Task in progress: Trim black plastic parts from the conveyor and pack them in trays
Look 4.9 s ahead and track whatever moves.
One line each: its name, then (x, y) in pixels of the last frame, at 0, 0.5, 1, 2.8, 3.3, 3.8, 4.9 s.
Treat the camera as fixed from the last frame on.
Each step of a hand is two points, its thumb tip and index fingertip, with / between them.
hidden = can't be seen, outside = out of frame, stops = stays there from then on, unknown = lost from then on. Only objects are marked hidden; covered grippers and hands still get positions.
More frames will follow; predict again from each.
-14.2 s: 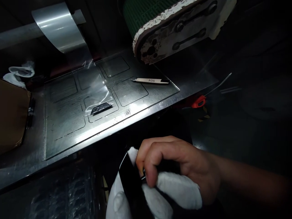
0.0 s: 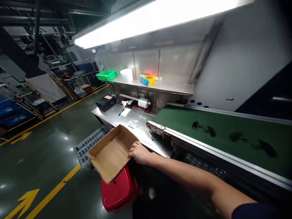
black plastic part: hidden (110, 140) (105, 126) (112, 133) (114, 134) (116, 135) (122, 138)
open cardboard box: (113, 153) (112, 113) (111, 112) (116, 111) stops
cream utility knife: (150, 134) (150, 134) (150, 134) (150, 134) (147, 132) (123, 135) (125, 143)
right hand: (133, 159)/(130, 160) (125, 111)/(123, 113) (120, 108)/(118, 109) (117, 156)/(119, 156) (148, 134)/(149, 133) (122, 136)/(122, 135) (122, 145)/(125, 144)

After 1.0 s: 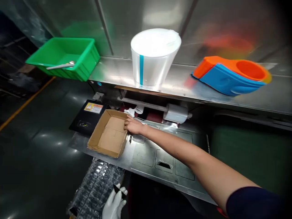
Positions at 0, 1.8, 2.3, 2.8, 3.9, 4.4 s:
black plastic part: (120, 192) (143, 210) (148, 210) (152, 210) (166, 214) (167, 218)
open cardboard box: (109, 133) (116, 127) stops
cream utility knife: (204, 179) (204, 179) (195, 172) (174, 218) (171, 215) (170, 214)
left hand: (122, 190)/(120, 187) (141, 213)/(142, 199) unknown
right hand: (129, 129)/(126, 132) (151, 217)/(152, 211) (201, 178)/(200, 173) outside/(167, 210) outside/(172, 215) outside/(170, 211)

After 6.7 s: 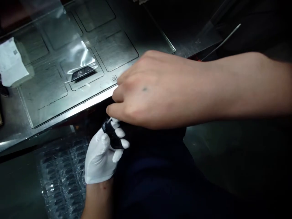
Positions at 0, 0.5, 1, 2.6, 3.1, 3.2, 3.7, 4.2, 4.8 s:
black plastic part: (112, 134) (94, 129) (92, 130) hidden hidden hidden (133, 113) (96, 123) (99, 120)
cream utility knife: (131, 105) (121, 122) (119, 122) (141, 46) stops
orange air blow gun: (195, 67) (195, 67) (195, 67) hidden hidden hidden (200, 102) (196, 70) (196, 70)
left hand: (105, 132)/(113, 125) (85, 130)/(90, 121) (87, 131)/(85, 123) unknown
right hand: (133, 103)/(131, 110) (128, 113)/(125, 119) (131, 114)/(125, 118) unknown

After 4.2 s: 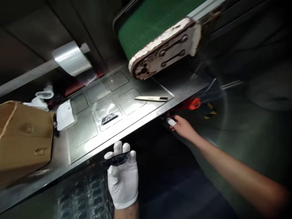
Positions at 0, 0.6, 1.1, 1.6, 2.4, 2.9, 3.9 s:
black plastic part: (116, 160) (117, 157) (99, 112) (103, 113) stops
black plastic part in clear film: (109, 119) (109, 119) (109, 119) (109, 119) (109, 119) (109, 119) (102, 160)
cream utility knife: (151, 99) (151, 99) (151, 99) (151, 99) (145, 94) (107, 112) (144, 91)
left hand: (111, 164)/(110, 153) (120, 155)/(115, 146) (103, 134)/(101, 124) (113, 130)/(112, 123) (92, 125)/(90, 119) (101, 121)/(99, 115) (103, 149)/(101, 144)
right hand: (166, 119)/(165, 118) (126, 158)/(123, 155) (109, 113)/(106, 113) (109, 106)/(110, 108) (151, 97)/(140, 94) (110, 110)/(101, 114) (137, 130)/(132, 127)

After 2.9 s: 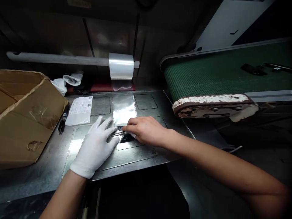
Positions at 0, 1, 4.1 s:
black plastic part in clear film: (126, 138) (119, 201) hidden
cream utility knife: (132, 132) (176, 128) (176, 128)
left hand: (119, 137)/(118, 129) (121, 181)/(124, 176) (73, 195)/(77, 180)
right hand: (136, 131)/(123, 130) (167, 173)/(160, 166) (133, 179)/(131, 173)

